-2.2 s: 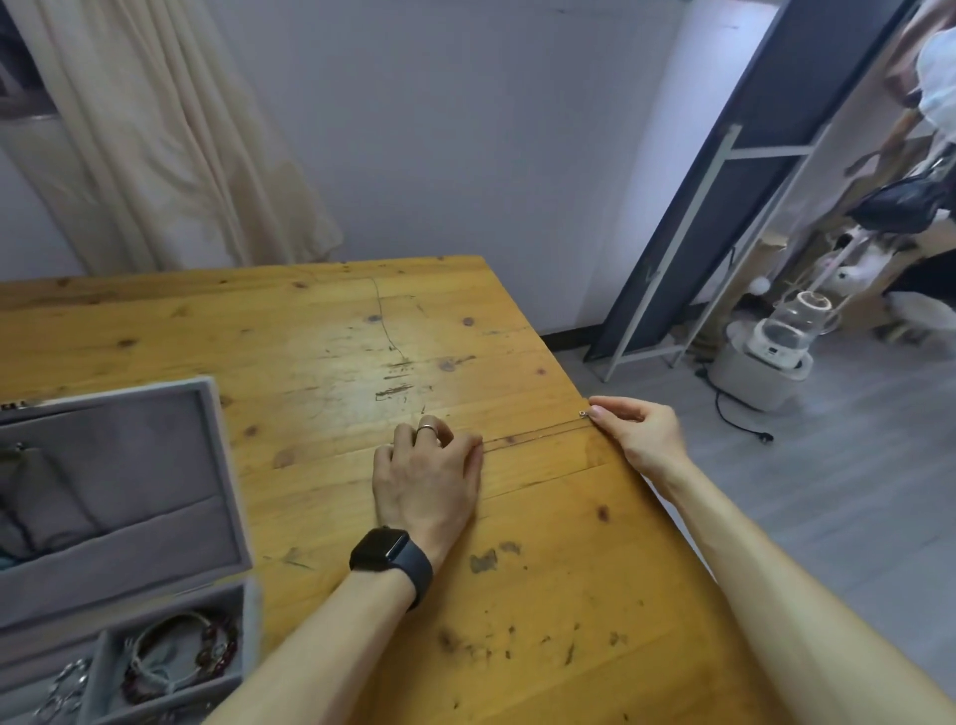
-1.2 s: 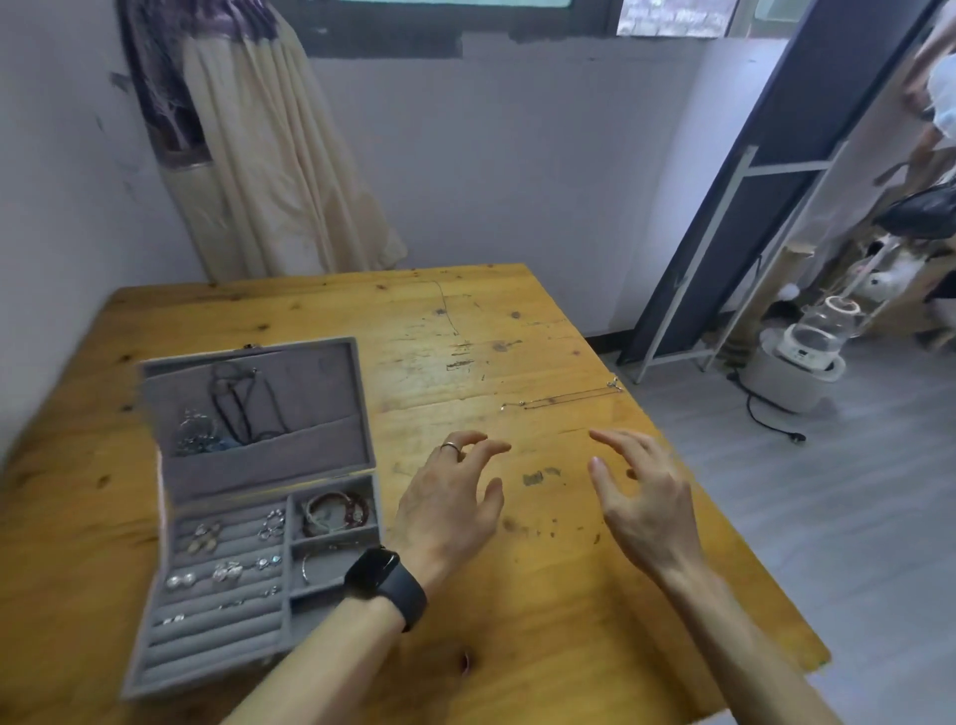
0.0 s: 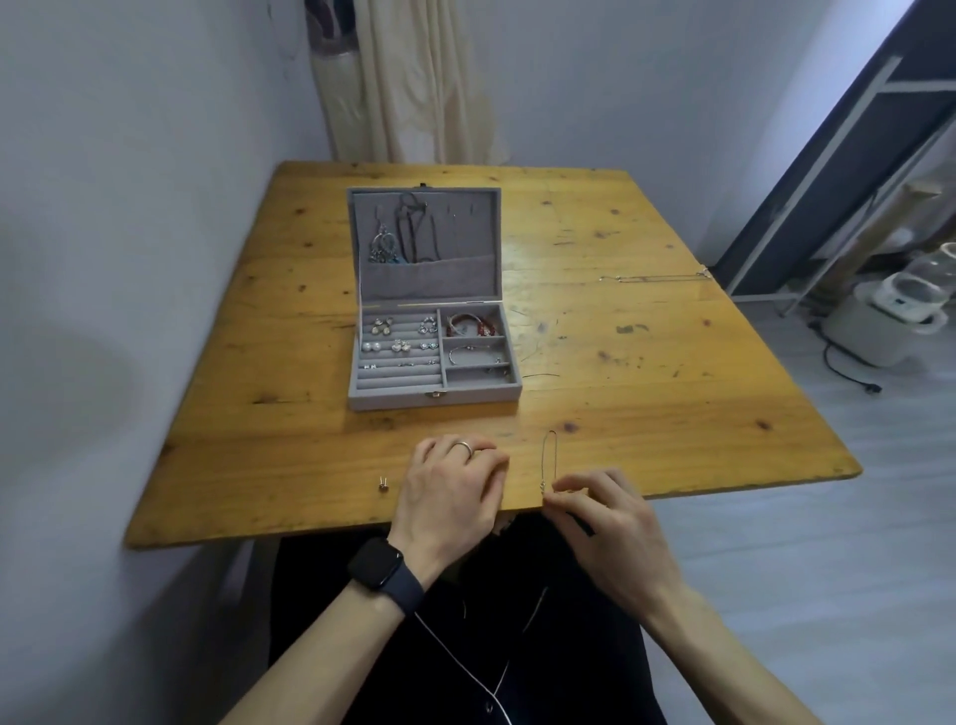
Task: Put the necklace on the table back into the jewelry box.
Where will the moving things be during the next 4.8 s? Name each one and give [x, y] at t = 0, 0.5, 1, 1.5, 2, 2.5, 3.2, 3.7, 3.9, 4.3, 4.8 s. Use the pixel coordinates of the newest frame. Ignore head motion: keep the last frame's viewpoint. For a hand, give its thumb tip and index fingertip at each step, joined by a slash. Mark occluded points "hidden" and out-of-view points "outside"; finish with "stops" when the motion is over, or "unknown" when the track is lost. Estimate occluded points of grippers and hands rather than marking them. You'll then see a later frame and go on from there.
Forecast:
thin dark chain bracelet: [550, 460] [535, 480] [474, 491] [472, 493] [527, 418] [670, 264] [661, 246] [667, 255] [666, 250] stops
small stud earring: [385, 484] [384, 483] [383, 483] [387, 488] [431, 394] [613, 275] [630, 274] [638, 266] [635, 265] [629, 262] [672, 281]
left hand: [502, 472]/[504, 460] [443, 477]/[451, 452] [387, 488]/[381, 471] [378, 489]/[371, 487] [424, 395]/[420, 397] [615, 265]/[611, 272] [633, 262]/[625, 271] [641, 256]/[634, 266] [638, 256]/[631, 265] [632, 252]/[625, 261] [671, 281]/[670, 283]
right hand: [551, 507]/[551, 495] [537, 470]/[535, 474] [478, 475]/[476, 479] [475, 474]/[474, 479] [535, 389]/[534, 394] [676, 239]/[673, 251] [677, 221]/[672, 231] [687, 234]/[688, 244] [684, 230]/[684, 230] [656, 249]/[648, 244] [678, 273]/[668, 279]

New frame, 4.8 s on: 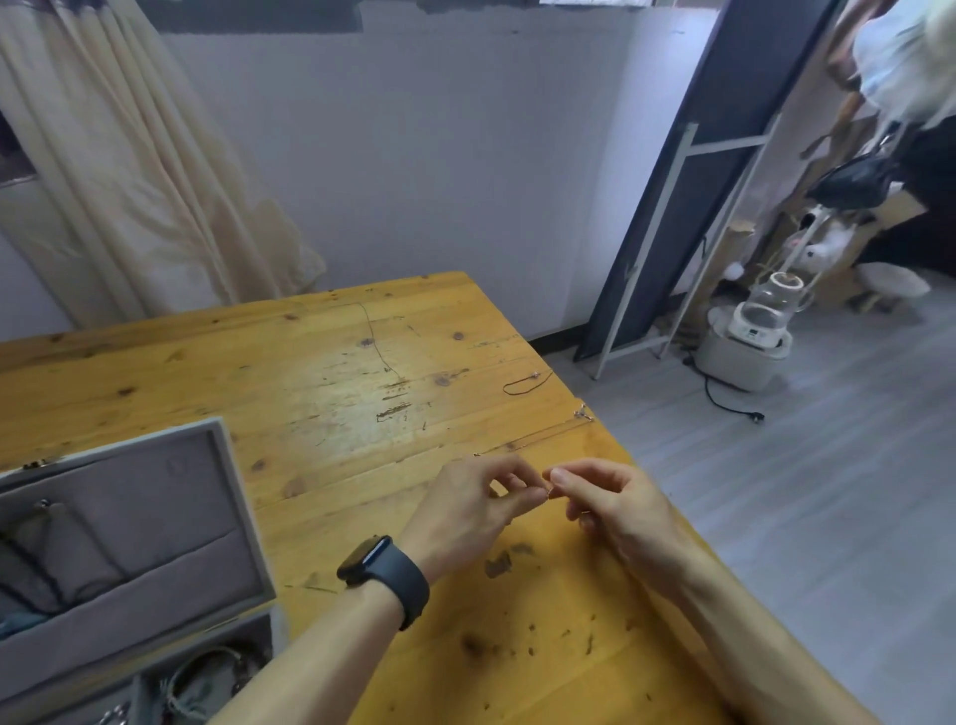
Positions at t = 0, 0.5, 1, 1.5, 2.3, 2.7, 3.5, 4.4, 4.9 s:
small stud earring: [548, 483] [578, 472] [590, 433] [610, 431] [593, 449] stops
small stud earring: outside outside outside outside outside outside [611, 621] [594, 449] [593, 450]
left hand: [548, 487]/[546, 487] [553, 477]/[548, 475] [545, 496]/[532, 451] [528, 516]/[522, 476] outside outside [448, 690]/[440, 595] [530, 571]/[507, 500] [529, 569]/[505, 500]
right hand: [554, 472]/[542, 477] [580, 459]/[581, 477] [592, 429]/[592, 434] [613, 434]/[610, 433] outside outside [614, 616]/[607, 615] [600, 442]/[597, 437] [601, 445]/[597, 442]

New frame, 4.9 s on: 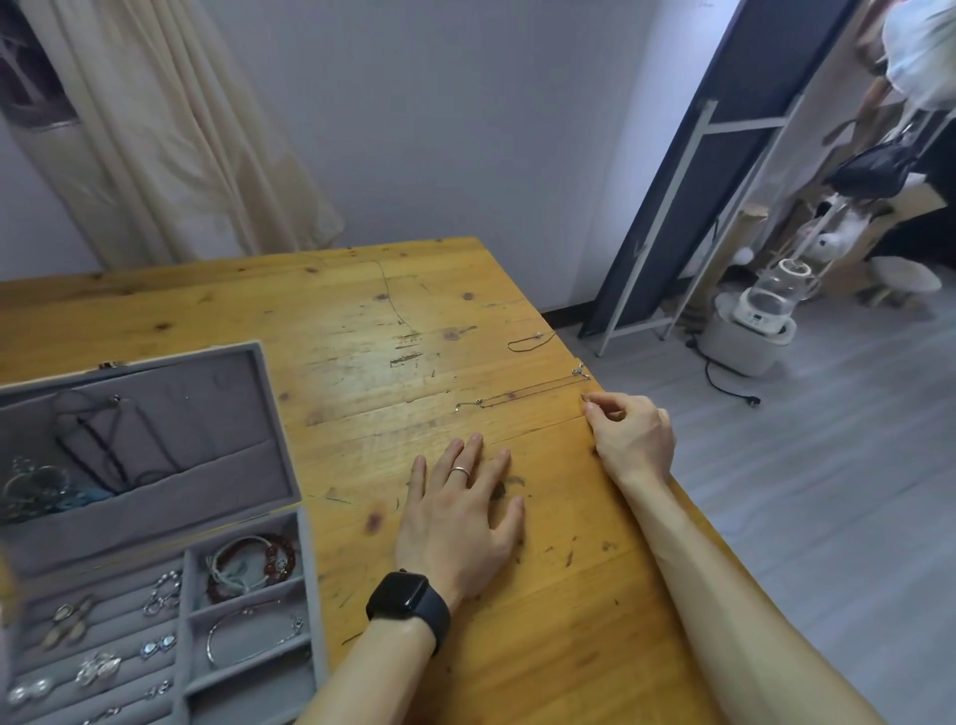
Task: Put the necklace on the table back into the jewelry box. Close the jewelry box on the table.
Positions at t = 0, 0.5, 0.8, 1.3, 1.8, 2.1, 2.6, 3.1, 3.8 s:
gray jewelry box: [157, 535] [157, 535] [157, 535] [157, 535] [180, 554] [167, 642] [181, 635] [168, 651] [181, 642]
left hand: [519, 493]/[502, 437] [508, 505]/[504, 455] [316, 543]/[318, 468] outside outside outside outside outside outside
right hand: [592, 397]/[589, 396] [557, 494]/[550, 474] [432, 611]/[420, 582] [92, 475]/[123, 364] [27, 426]/[84, 379] [17, 638]/[24, 601] outside outside outside

